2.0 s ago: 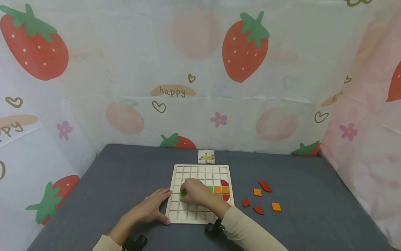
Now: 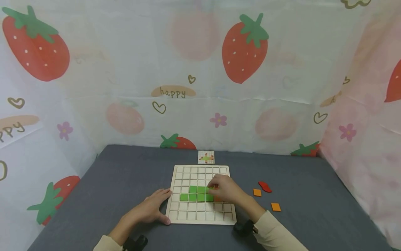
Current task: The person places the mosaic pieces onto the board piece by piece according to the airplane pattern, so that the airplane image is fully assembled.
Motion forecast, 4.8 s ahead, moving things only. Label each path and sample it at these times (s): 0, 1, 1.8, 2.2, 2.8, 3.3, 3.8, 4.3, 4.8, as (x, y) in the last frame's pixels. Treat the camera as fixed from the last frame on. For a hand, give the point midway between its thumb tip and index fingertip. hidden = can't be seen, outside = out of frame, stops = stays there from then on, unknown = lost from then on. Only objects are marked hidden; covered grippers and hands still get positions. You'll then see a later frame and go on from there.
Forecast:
red quarter-circle tile: (246, 203) (246, 203) (244, 204) (245, 204) (245, 204) (242, 197) (233, 188) (218, 182) (203, 181)
right hand: (205, 186) (234, 197) (237, 201) (237, 201) (238, 200) (236, 194) (227, 185) (213, 181) (199, 180)

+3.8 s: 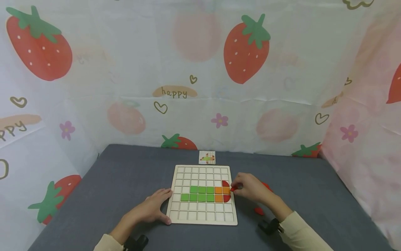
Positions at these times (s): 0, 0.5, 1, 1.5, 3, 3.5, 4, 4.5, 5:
red quarter-circle tile: (234, 188) (219, 182) (204, 182) (192, 185) (185, 189) stops
right hand: (228, 186) (214, 181) (200, 180) (189, 182) (183, 185) (199, 181) (223, 182) (237, 190) (243, 197)

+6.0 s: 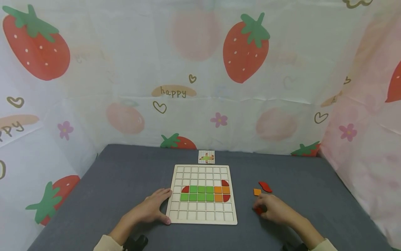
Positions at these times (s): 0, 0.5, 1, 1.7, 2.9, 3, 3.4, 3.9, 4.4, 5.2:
red quarter-circle tile: (259, 210) (258, 210) (255, 210) (254, 210) (248, 203) (247, 203) (242, 199) (234, 193) (222, 186) (194, 186)
right hand: (251, 208) (250, 207) (248, 206) (247, 207) (241, 200) (240, 199) (235, 196) (228, 190) (216, 185) (190, 184)

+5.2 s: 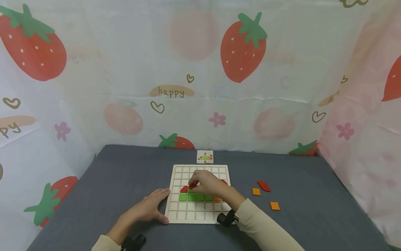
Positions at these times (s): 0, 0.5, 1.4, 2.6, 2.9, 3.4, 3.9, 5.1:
red quarter-circle tile: (192, 185) (180, 192) (175, 196) stops
right hand: (189, 184) (178, 189) (173, 193) (177, 191) (183, 189) (198, 184) (215, 183) (242, 185)

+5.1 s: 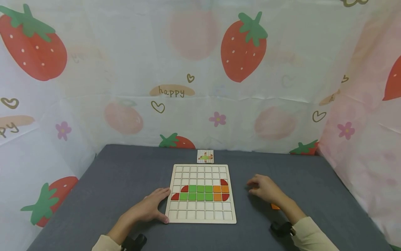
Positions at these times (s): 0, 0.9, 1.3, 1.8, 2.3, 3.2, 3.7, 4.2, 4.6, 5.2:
orange square tile: hidden (256, 190) (256, 190) (256, 190) (256, 190) (256, 189) (248, 183) (232, 178) (222, 175) (207, 177)
right hand: (242, 185) (247, 187) (248, 188) (247, 188) (248, 188) (247, 187) (239, 181) (225, 175) (215, 174) (202, 176)

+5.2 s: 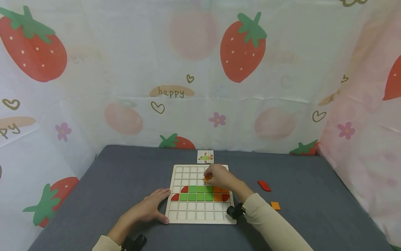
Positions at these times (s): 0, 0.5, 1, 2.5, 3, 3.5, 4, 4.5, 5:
right hand: (202, 177) (197, 178) (196, 179) (209, 172) (229, 168) (244, 172) (250, 178) (253, 180) (253, 180)

